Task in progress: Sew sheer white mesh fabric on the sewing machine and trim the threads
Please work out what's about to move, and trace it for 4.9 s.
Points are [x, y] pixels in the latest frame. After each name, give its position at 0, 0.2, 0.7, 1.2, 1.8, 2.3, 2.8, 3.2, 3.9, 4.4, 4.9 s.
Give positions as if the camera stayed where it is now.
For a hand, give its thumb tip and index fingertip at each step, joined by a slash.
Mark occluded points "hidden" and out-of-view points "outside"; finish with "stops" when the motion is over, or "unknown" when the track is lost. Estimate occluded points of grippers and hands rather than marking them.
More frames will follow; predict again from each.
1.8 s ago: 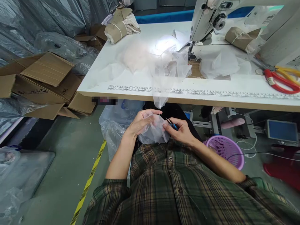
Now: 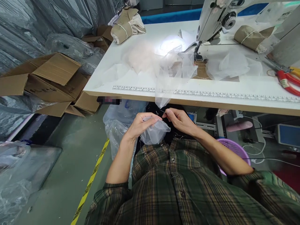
blue-handled thread snips: [163, 113] [161, 118] [171, 143] [168, 123] [170, 123] [163, 121] [191, 116] [165, 126] [164, 121] [207, 128] [215, 123]
sheer white mesh piece: [155, 131] [155, 132] [155, 153] [153, 134] [156, 134] [147, 135] [146, 133] [138, 144] [154, 129] [185, 126] [181, 124]
sheer white mesh piece: hidden hidden [151, 129] hidden hidden hidden [175, 120] [156, 147] [138, 136] [154, 122] [154, 120]
left hand: [160, 119]/[162, 121] [160, 121]/[160, 124] [162, 150]/[164, 150] [149, 122]/[149, 125] [155, 118]/[154, 122] [144, 128]/[144, 132] [149, 122]/[148, 124] [153, 120]/[151, 122] [135, 131]/[137, 126] [158, 116]/[161, 114] [154, 110]/[154, 106]
right hand: [164, 112]/[163, 121] [162, 117]/[165, 126] [165, 153]/[165, 149] [162, 127]/[162, 129] [163, 128]/[161, 130] [155, 123]/[159, 125] [180, 114]/[179, 116] [153, 135]/[149, 137] [156, 124]/[160, 125] [198, 128]/[199, 129] [205, 121]/[205, 118]

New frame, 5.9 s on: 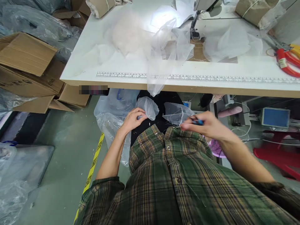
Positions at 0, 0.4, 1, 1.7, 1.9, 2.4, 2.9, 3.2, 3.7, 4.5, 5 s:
blue-handled thread snips: [196, 122] [234, 121] [161, 104] [175, 103] [171, 103] [168, 105] [163, 104] [183, 110] [217, 116] [190, 109] [188, 108]
sheer white mesh piece: [156, 79] [156, 79] [156, 79] [156, 79] [156, 79] [156, 79] [156, 79] [156, 79] [156, 79] [156, 79] [135, 90]
left hand: [148, 118]/[146, 118] [147, 118]/[145, 111] [150, 101]/[150, 94] [153, 107]/[151, 100] [161, 110]/[160, 102] [157, 104]/[160, 107] [157, 105]/[159, 107] [158, 105]/[159, 106] [159, 104]/[161, 106] [159, 125]/[163, 119] [130, 103]/[130, 112]
right hand: [184, 128]/[183, 129] [219, 118]/[225, 126] [155, 109]/[160, 109] [167, 105]/[170, 109] [163, 106]/[167, 108] [161, 108]/[166, 113] [153, 107]/[161, 109] [172, 117]/[175, 118] [204, 113]/[207, 122] [188, 110]/[185, 106] [178, 105]/[173, 104]

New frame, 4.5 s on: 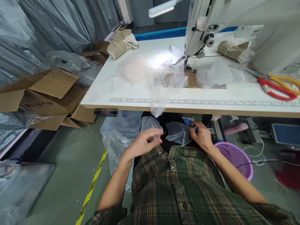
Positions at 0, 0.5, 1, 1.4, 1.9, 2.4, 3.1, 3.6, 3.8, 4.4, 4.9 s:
blue-handled thread snips: [193, 127] [188, 129] [178, 127] [165, 135] [174, 131] [172, 139] [165, 130] [158, 137] [156, 139] [157, 137] [162, 136]
sheer white mesh piece: [158, 102] [142, 113] [130, 136] [148, 137] [166, 147] [156, 148] [148, 150] [145, 151] stops
sheer white mesh piece: hidden [143, 89] [142, 113] [145, 112] [148, 120] [163, 119] stops
left hand: [163, 144]/[166, 138] [138, 126]/[137, 133] [126, 138]/[129, 147] [155, 149]/[157, 157] [151, 129]/[151, 126] [157, 141]/[151, 144] [158, 146]/[157, 141] [153, 141]/[156, 141] [154, 142]/[156, 143] [153, 142]/[155, 143] [154, 144]/[151, 148]
right hand: [191, 128]/[188, 124] [180, 126]/[175, 125] [169, 127]/[166, 132] [154, 138]/[154, 139] [167, 134]/[165, 137] [163, 143]/[163, 147] [155, 132]/[160, 137] [161, 135]/[160, 145] [156, 137]/[161, 147] [156, 135]/[159, 144] [153, 140]/[161, 147]

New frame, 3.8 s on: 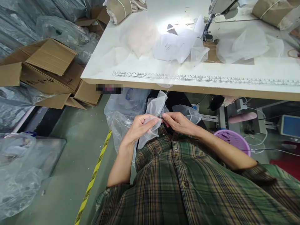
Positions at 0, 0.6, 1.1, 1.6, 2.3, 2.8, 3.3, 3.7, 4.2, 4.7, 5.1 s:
blue-handled thread snips: [161, 118] [162, 116] [167, 115] [173, 115] [174, 118] [167, 134] [175, 102] [189, 133] [199, 136] [208, 113] [244, 103]
sheer white mesh piece: [188, 114] [188, 114] [188, 114] [188, 114] [188, 114] [188, 114] [188, 114] [188, 114] [188, 114] [190, 115] [214, 108]
sheer white mesh piece: [149, 130] [150, 131] [149, 132] [154, 129] [155, 126] [147, 140] [155, 106] [165, 128] [179, 133] [169, 119] [146, 129]
left hand: [159, 120]/[161, 122] [157, 120]/[159, 122] [158, 123]/[155, 127] [152, 119]/[152, 124] [148, 119]/[144, 118] [142, 129]/[143, 129] [146, 102]/[146, 101] [156, 116]/[158, 116] [173, 133]/[174, 122] [172, 117]/[169, 116] [146, 123]/[148, 117]
right hand: [161, 115]/[165, 127] [162, 113]/[163, 124] [158, 119]/[165, 127] [163, 120]/[167, 123] [165, 123]/[168, 126] [158, 140]/[157, 142] [172, 104]/[171, 105] [179, 136]/[180, 142] [190, 134]/[186, 135] [199, 110]/[199, 114] [228, 102]/[218, 104]

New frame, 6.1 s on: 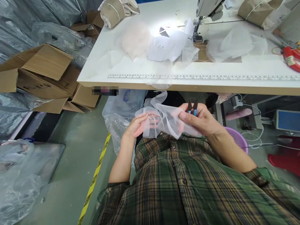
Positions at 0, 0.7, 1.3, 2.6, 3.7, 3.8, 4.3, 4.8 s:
blue-handled thread snips: [192, 110] [177, 110] [172, 106] [183, 91] [179, 109] [178, 109] [182, 106] [173, 99]
sheer white mesh piece: [174, 121] [158, 123] [159, 129] stops
sheer white mesh piece: [149, 123] [154, 130] [153, 132] hidden hidden hidden hidden hidden
sheer white mesh piece: [159, 98] [159, 98] [156, 96] [165, 95] [164, 113] [164, 114] [165, 114] [168, 113]
left hand: [149, 116]/[154, 114] [158, 124]/[158, 121] [156, 101]/[154, 93] [158, 131]/[155, 137] [164, 110]/[165, 99] [168, 108]/[170, 102] [173, 106]/[171, 102] [173, 107]/[171, 108]
right hand: [179, 114]/[171, 117] [168, 108]/[166, 106] [163, 104]/[160, 107] [170, 89]/[170, 98] [167, 112]/[166, 114] [167, 114]/[167, 117] [171, 110]/[171, 113] [176, 96]/[172, 109]

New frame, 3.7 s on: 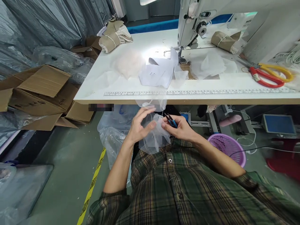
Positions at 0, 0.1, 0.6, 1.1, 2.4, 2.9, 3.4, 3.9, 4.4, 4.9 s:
blue-handled thread snips: [171, 122] [170, 122] [174, 119] [166, 112] [167, 112] [169, 114] [172, 117] [170, 117] [176, 130] [183, 142]
sheer white mesh piece: [156, 129] [156, 129] [159, 129] [160, 128] [159, 132] [159, 133] [158, 129] [153, 131] [159, 143] [160, 155]
left hand: [157, 124]/[158, 114] [161, 122]/[163, 116] [166, 119]/[164, 115] [166, 120]/[165, 121] [164, 121]/[163, 124] [164, 121]/[163, 125] [153, 119]/[152, 121] [151, 129]/[145, 116] [152, 151]/[157, 138] [149, 140]/[152, 135]
right hand: [160, 126]/[160, 127] [161, 127]/[161, 131] [165, 123]/[165, 125] [168, 111]/[165, 122] [170, 110]/[167, 121] [168, 115]/[169, 125] [163, 123]/[164, 122] [163, 126]/[164, 123] [165, 139]/[168, 140] [178, 153]/[179, 152]

